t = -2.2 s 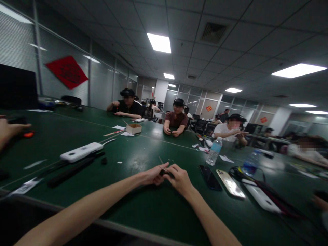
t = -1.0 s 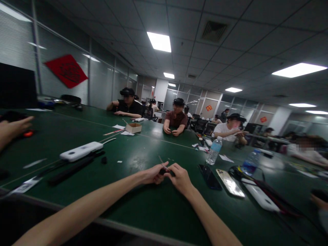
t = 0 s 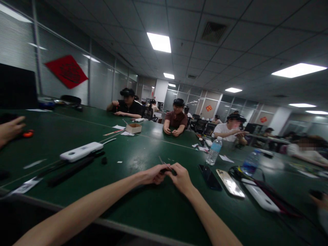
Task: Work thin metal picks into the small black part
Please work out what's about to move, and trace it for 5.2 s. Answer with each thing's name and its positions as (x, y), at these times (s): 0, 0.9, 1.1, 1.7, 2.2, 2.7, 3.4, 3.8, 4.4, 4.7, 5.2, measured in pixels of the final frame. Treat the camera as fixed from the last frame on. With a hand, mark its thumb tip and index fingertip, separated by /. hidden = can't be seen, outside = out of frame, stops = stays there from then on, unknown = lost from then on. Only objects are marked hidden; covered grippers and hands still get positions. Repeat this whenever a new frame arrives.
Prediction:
left hand: (169, 164)/(162, 174) (169, 169)/(162, 173) (169, 170)/(162, 174) (168, 172)/(162, 174) stops

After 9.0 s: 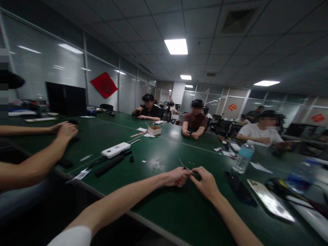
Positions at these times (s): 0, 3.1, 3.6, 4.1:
left hand: (193, 173)/(185, 176) (191, 175)/(187, 181) (191, 176)/(185, 180) (193, 176)/(190, 182)

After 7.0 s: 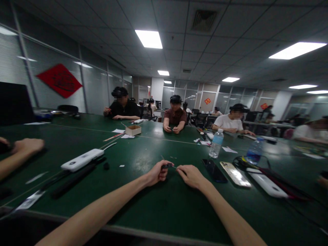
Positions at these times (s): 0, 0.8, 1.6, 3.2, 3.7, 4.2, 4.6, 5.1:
thin metal pick with dark handle: (176, 169) (174, 169) (173, 171) (171, 173) (170, 173) (169, 172) (175, 166) (172, 172)
right hand: (179, 171)/(177, 172) (176, 172)/(177, 175) (175, 174)/(176, 177) (173, 176)/(171, 181) (174, 175)/(171, 182) (170, 174)/(170, 180) (176, 168)/(173, 174) (175, 174)/(172, 177)

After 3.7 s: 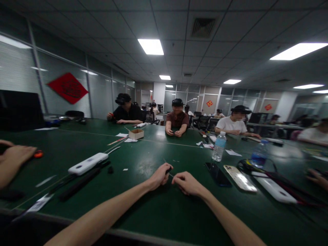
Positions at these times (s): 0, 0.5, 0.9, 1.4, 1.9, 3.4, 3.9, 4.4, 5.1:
thin metal pick with dark handle: (173, 176) (171, 176) (177, 169) (174, 175) (174, 175) (174, 175) (170, 176) (178, 168) (191, 162)
right hand: (176, 179)/(174, 185) (173, 177)/(172, 183) (178, 172)/(176, 178) (178, 178)/(174, 181) (178, 177)/(172, 177) (177, 177)/(172, 177) (173, 178)/(170, 182) (181, 168)/(178, 171) (193, 166)/(193, 165)

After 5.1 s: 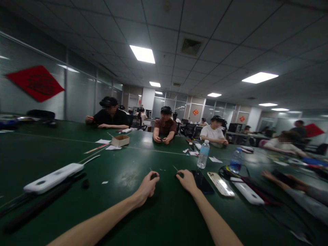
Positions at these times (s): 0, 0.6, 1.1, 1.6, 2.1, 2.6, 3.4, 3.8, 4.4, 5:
small black part: (153, 176) (154, 177) (154, 176) (158, 180) (161, 181) (161, 183) (160, 182) (159, 184) stops
thin metal pick with dark handle: (177, 171) (176, 175) (174, 177) (170, 175) (168, 175) (167, 176) (167, 176) (164, 184) (162, 186) (162, 187)
left hand: (159, 176)/(158, 177) (160, 178)/(161, 177) (159, 178)/(160, 177) (164, 184)/(163, 175) (166, 189)/(167, 177) (167, 187)/(168, 177) (166, 187)/(165, 178) (159, 190)/(162, 184) (156, 192)/(160, 187) (157, 193)/(160, 188)
right hand: (179, 175)/(179, 174) (178, 180)/(179, 177) (176, 181)/(177, 180) (166, 178)/(166, 180) (165, 180)/(164, 182) (164, 181)/(164, 183) (163, 182)/(163, 183) (163, 186)/(161, 183) (163, 188)/(159, 184) (163, 189)/(158, 184)

